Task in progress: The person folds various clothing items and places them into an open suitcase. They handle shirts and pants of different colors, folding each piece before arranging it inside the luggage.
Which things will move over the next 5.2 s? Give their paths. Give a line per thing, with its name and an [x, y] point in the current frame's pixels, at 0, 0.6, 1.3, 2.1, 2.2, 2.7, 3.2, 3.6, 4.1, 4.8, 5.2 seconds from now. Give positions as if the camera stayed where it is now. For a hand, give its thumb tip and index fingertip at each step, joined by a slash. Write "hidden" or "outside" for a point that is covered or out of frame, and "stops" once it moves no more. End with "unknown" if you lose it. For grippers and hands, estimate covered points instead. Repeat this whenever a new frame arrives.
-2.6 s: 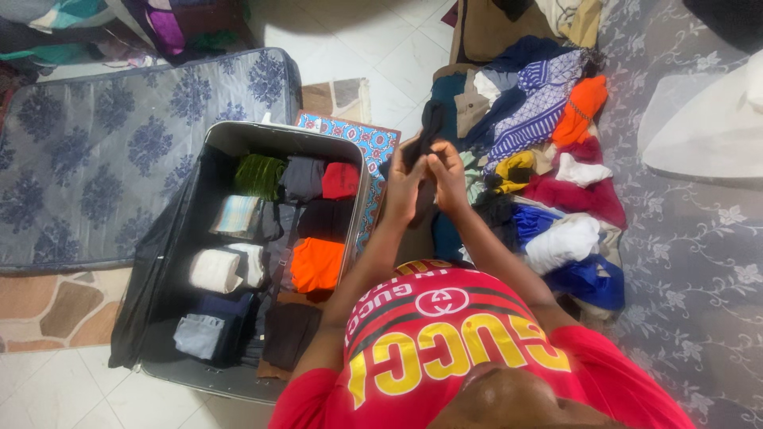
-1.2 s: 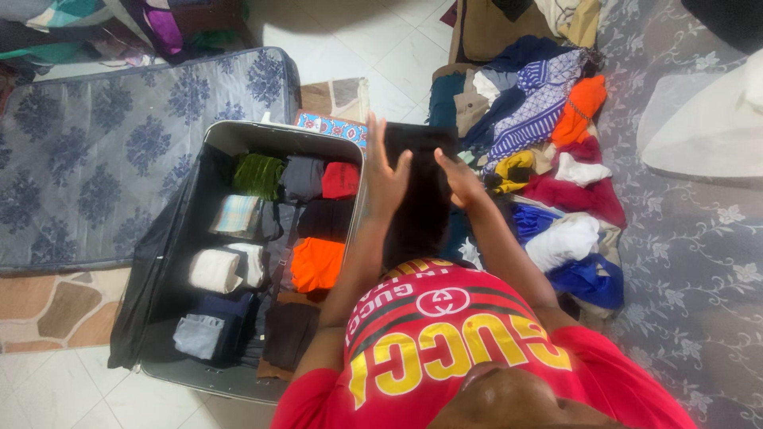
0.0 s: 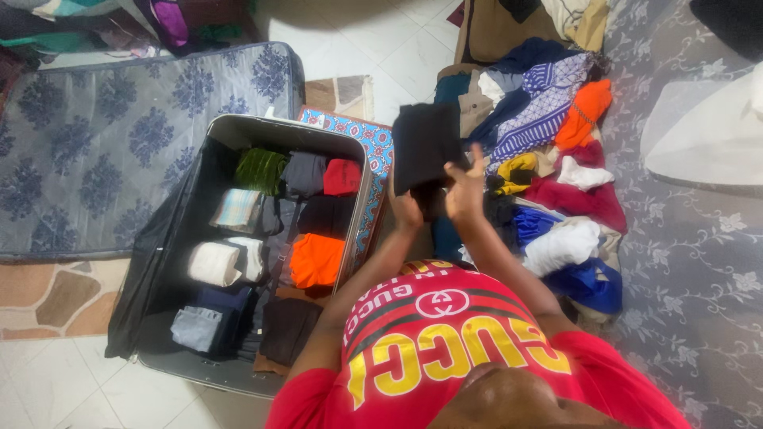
black garment: [426, 145] [408, 153] [426, 148] [404, 166] [402, 168] [398, 173] [332, 196] [319, 209] [326, 208] [322, 209] [323, 218]
left hand: [406, 171]/[406, 152] [415, 170]/[395, 143] [444, 172]/[418, 138] [376, 169]/[384, 157] [377, 172]/[381, 159] [377, 178]/[376, 169] [313, 201]/[317, 197] [295, 203]/[300, 212] [311, 199]/[308, 216] [339, 216]/[323, 202] [324, 201]/[323, 199]
right hand: [450, 165]/[470, 141] [408, 189]/[426, 147] [460, 171]/[443, 158] [438, 169]/[429, 155] [436, 169]/[428, 159] [410, 181]/[417, 163] [389, 195]/[400, 173] [385, 202]/[391, 190] [399, 218]/[399, 213] [408, 224]/[407, 220] [426, 219]/[421, 215]

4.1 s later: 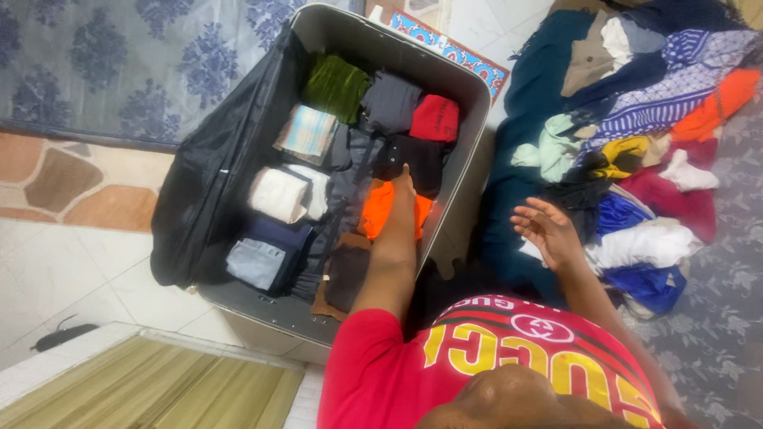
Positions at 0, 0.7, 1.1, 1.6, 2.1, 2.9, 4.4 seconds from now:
orange shirt: [717, 106] [717, 106] [717, 106] [717, 106] [717, 106] outside [663, 173]
left hand: [401, 151]/[386, 167] [431, 178]/[412, 157] [434, 165]/[427, 159] [465, 168]/[460, 161] [502, 188]/[497, 182] [542, 187]/[531, 186] [646, 143]/[654, 112]
right hand: [535, 210]/[528, 201] [542, 219]/[533, 210] [563, 217]/[551, 208] [616, 206]/[606, 195] [684, 201]/[677, 192] [751, 126]/[748, 135] outside/[760, 157]

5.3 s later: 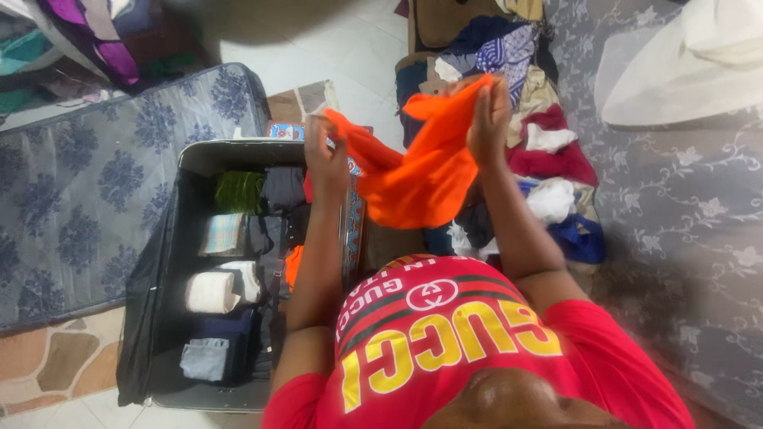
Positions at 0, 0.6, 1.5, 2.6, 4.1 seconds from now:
orange shirt: [417, 167] [420, 173] [437, 112] [475, 161] [418, 177]
left hand: [342, 133]/[336, 132] outside [314, 137]/[321, 131] [377, 208]/[379, 193] [283, 166]/[288, 167]
right hand: [482, 86]/[471, 86] [410, 115]/[407, 91] [549, 29]/[570, 12] [622, 44]/[638, 23] [578, 134]/[583, 131]

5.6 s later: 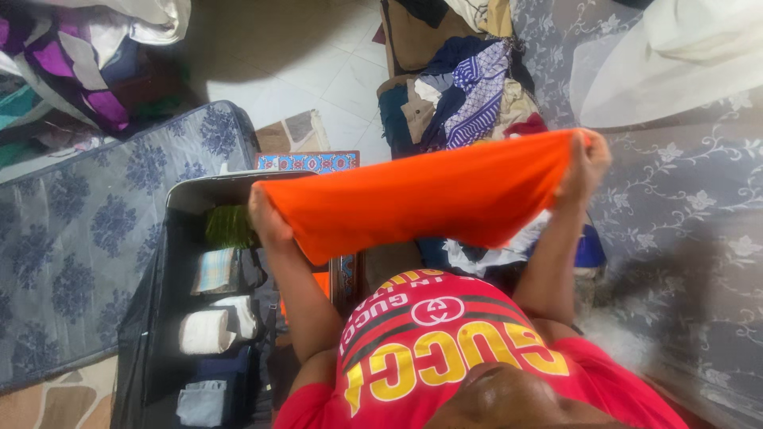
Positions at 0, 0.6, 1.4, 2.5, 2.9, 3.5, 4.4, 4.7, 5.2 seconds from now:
orange shirt: [423, 193] [418, 186] [399, 213] [389, 210] [401, 204] [412, 170] [410, 213] [412, 204] [414, 201]
left hand: [257, 185]/[271, 182] [391, 171]/[403, 169] [376, 171]/[388, 170] [313, 182]/[326, 179] [334, 171]/[343, 168] [413, 176]/[402, 156] [387, 167]/[391, 147] [378, 183]/[375, 160] [376, 177]/[372, 170]
right hand: [577, 133]/[577, 137] [428, 162]/[425, 159] [410, 197]/[414, 175] [454, 191]/[458, 183] [458, 155]/[457, 149] [419, 184]/[415, 168] [419, 211]/[413, 197] [426, 191]/[419, 180] [429, 188]/[423, 177]

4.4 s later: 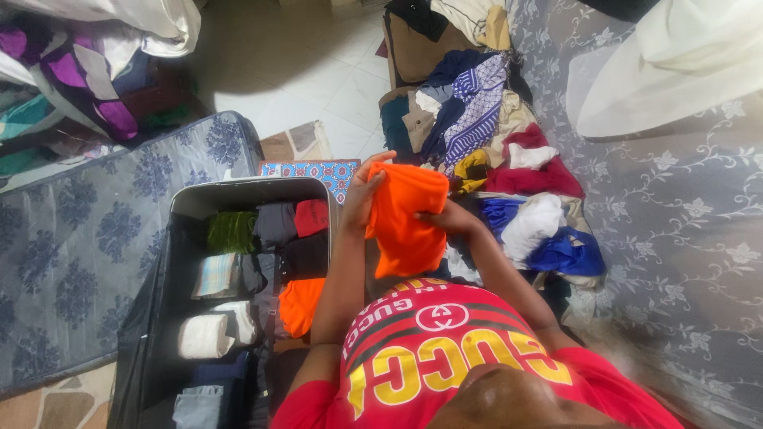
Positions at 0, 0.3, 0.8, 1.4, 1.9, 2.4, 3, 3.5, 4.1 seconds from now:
orange shirt: [408, 218] [409, 210] [411, 207] [418, 197] [424, 187] [428, 172] [413, 183] [406, 184] [408, 186]
left hand: [386, 172]/[390, 152] [377, 189]/[374, 166] [375, 183]/[371, 177] [399, 191]/[398, 172] [428, 214]/[401, 178] [418, 203]/[416, 191] [395, 202]/[398, 191] [402, 201]/[409, 199] [447, 213]/[438, 174]
right hand: [417, 217]/[410, 203] [423, 197]/[417, 186] [426, 195]/[420, 184] [423, 203]/[420, 188] [437, 176]/[431, 171] [435, 178]/[426, 169] [450, 182]/[473, 160] [414, 191]/[426, 163] [443, 189]/[434, 175]

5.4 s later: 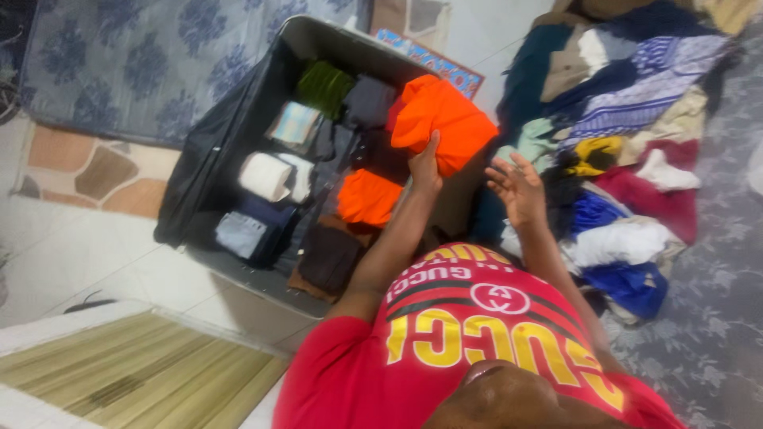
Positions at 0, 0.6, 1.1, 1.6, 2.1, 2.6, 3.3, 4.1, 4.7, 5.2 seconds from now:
orange shirt: [440, 123] [378, 148] [382, 150] [379, 160] [381, 152] stops
yellow and black garment: [596, 155] [596, 155] [596, 155] [596, 155] [596, 155] [596, 155] [596, 155] [626, 147] [615, 140] [559, 133]
left hand: [435, 134]/[428, 127] [377, 143]/[380, 148] [404, 165]/[388, 140] [392, 168]/[381, 139] [391, 164]/[387, 155] [433, 155]/[436, 154] [527, 172]/[531, 170] [535, 168]/[536, 165] [604, 124]/[620, 108] [561, 128]/[577, 105]
right hand: [511, 168]/[512, 154] [483, 197]/[478, 189] [482, 198]/[478, 194] [495, 210]/[491, 205] [528, 188]/[519, 183] [603, 190]/[594, 183] [640, 165]/[646, 159] [721, 130]/[727, 133] [584, 168]/[585, 153] [610, 134]/[627, 122]

